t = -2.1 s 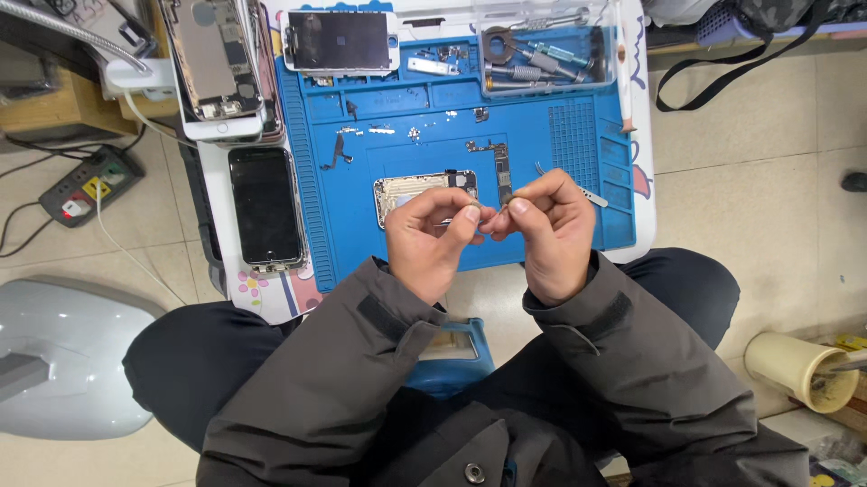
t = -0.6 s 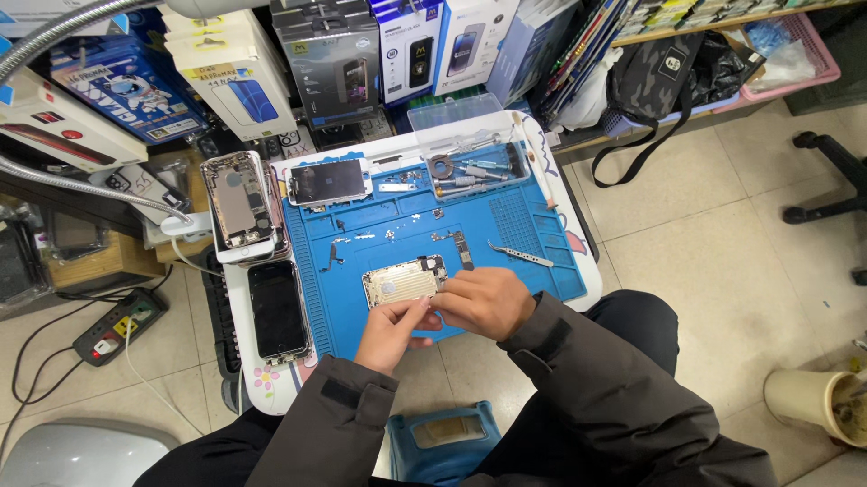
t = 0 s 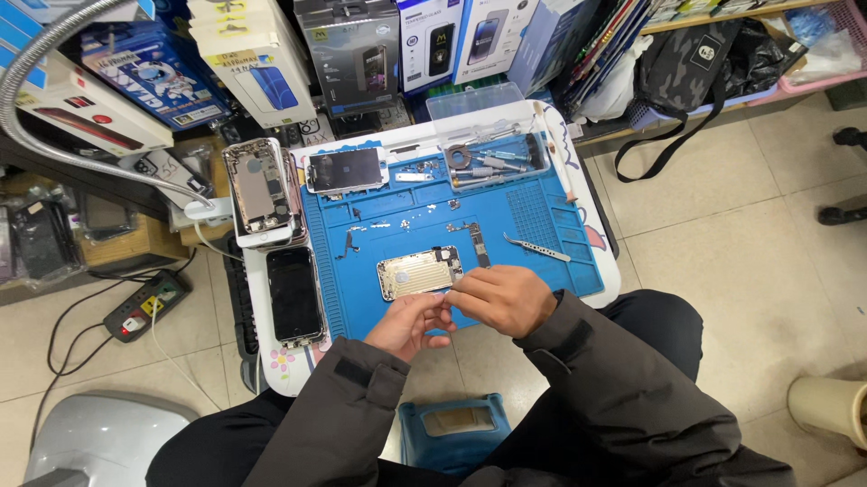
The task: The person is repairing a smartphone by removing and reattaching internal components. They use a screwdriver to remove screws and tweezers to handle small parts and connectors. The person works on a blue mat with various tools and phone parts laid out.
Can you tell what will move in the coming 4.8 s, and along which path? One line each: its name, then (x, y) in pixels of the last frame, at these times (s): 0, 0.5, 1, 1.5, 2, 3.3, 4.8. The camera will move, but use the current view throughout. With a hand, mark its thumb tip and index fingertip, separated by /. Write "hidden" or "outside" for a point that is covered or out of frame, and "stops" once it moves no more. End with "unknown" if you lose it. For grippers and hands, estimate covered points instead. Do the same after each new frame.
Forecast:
tiny metallic phone component: (446, 295) (456, 273) (451, 285) (443, 293) (435, 280) (442, 278) (445, 278)
left hand: (444, 293)/(454, 306) (454, 279)/(458, 282) (452, 289)/(451, 288) (444, 297)/(448, 301) (429, 278)/(435, 284) (431, 277)/(435, 282) (439, 281)/(438, 285)
right hand: (453, 302)/(448, 296) (459, 288)/(460, 281) (452, 284)/(451, 286) (443, 289)/(441, 290) (460, 269)/(442, 266) (449, 284)/(441, 275) (452, 284)/(444, 279)

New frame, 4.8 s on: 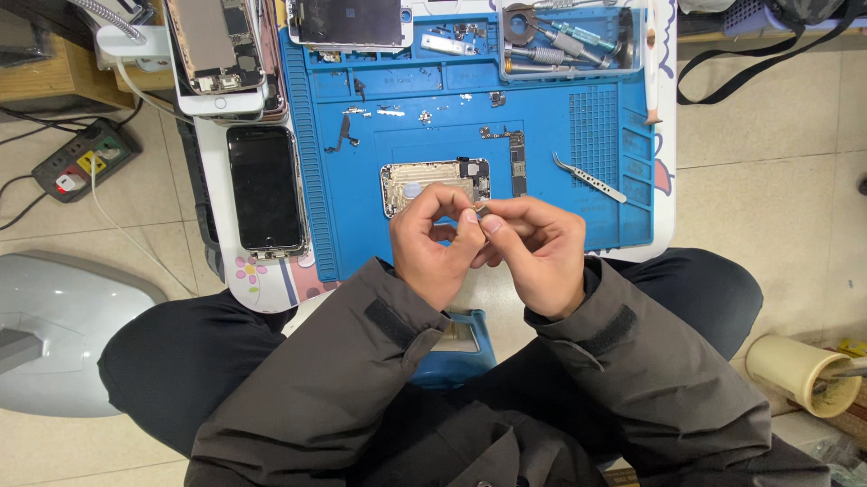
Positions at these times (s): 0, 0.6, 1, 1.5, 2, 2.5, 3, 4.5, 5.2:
tiny metallic phone component: (478, 210) (479, 210) (478, 212) (479, 212) (479, 214) (480, 213) (478, 214) (472, 213) (461, 206)
small dark flat piece: (484, 214) (484, 214) (485, 216) (484, 216) (483, 217) (484, 217) (482, 219) (509, 182) (580, 5)
left hand: (469, 213)/(467, 217) (472, 214)/(469, 216) (469, 213)/(469, 215) (474, 212)/(472, 216) (475, 213)/(471, 218) (476, 216)/(474, 218) (475, 215)/(471, 218) (467, 208)/(469, 217) (454, 204)/(444, 192)
right hand: (487, 221)/(477, 210) (489, 220)/(481, 211) (488, 220)/(483, 210) (487, 221)/(481, 207) (488, 220)/(484, 208) (489, 218)/(485, 208) (487, 218)/(484, 213) (510, 186)/(507, 180) (582, 6)/(586, 8)

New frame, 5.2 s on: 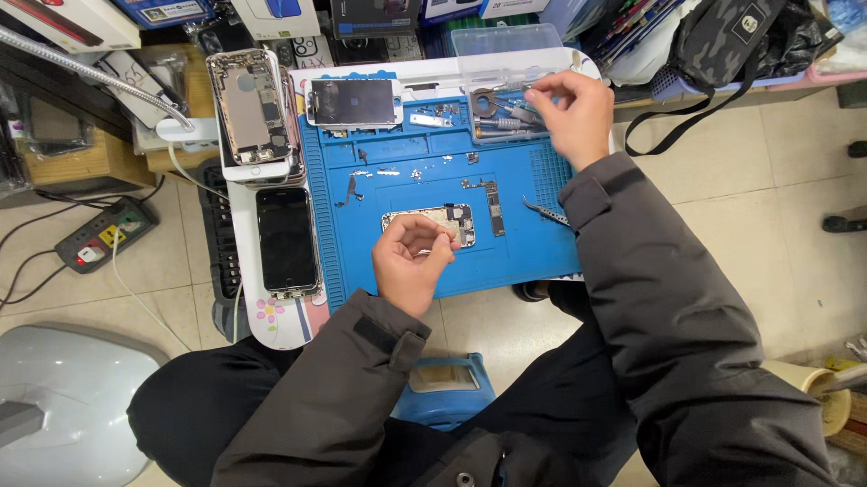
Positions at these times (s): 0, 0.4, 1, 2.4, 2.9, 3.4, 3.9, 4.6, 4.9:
curved metal tweezers: (553, 215) (553, 215) (553, 215) (492, 237) (484, 240) (475, 234) (475, 237) (482, 236) (482, 238)
left hand: (446, 237)/(438, 228) (448, 232)/(450, 222) (448, 231)/(451, 220) (446, 231)/(437, 223) (450, 233)/(439, 226) (455, 235)/(452, 221) (457, 241)/(456, 228) (454, 240)/(455, 232) (452, 243)/(453, 237)
right hand: (529, 90)/(532, 91) (501, 74)/(493, 74) (496, 90)/(492, 67) (472, 236)/(467, 225) (468, 235)/(461, 227) (475, 229)/(464, 230) (486, 232)/(474, 235) stops

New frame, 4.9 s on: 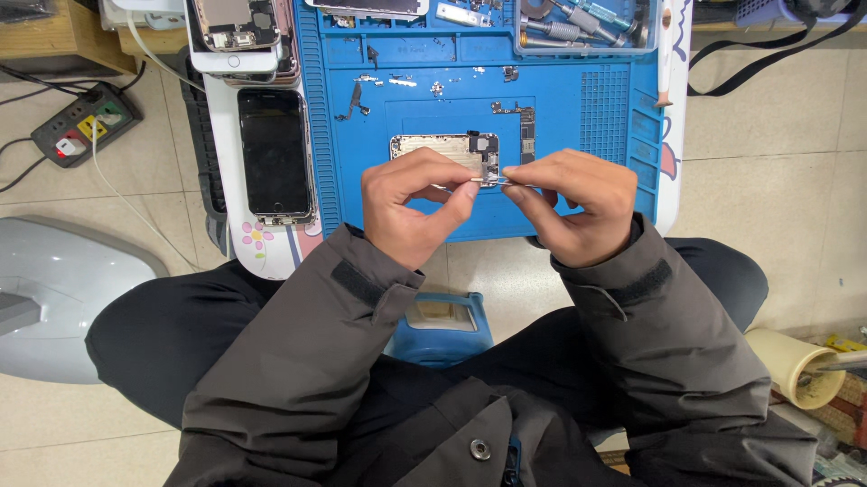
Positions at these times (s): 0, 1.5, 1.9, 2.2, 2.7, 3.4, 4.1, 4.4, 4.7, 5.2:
curved metal tweezers: (523, 188) (597, 129) (592, 135) stops
tiny metallic phone component: (477, 180) (475, 188) (484, 186) (483, 183) (486, 180) (499, 187) (494, 194) (498, 199) stops
small dark flat piece: hidden hidden hidden hidden hidden (517, 181) (529, 188) (521, 202) (515, 204) (511, 205)
left hand: (475, 184)/(476, 176) (480, 190)/(471, 192) (482, 186)/(477, 190) (480, 188)/(477, 191) (483, 187)/(480, 191) (500, 198)/(496, 196) (495, 194)/(497, 192) (499, 200)/(503, 196) stops
right hand: (513, 179)/(501, 173) (576, 122)/(578, 118) (573, 98)/(576, 90) outside outside (522, 177)/(528, 171) (536, 180)/(536, 193) (527, 193)/(535, 208) (518, 196)/(527, 208) (513, 192)/(522, 206)

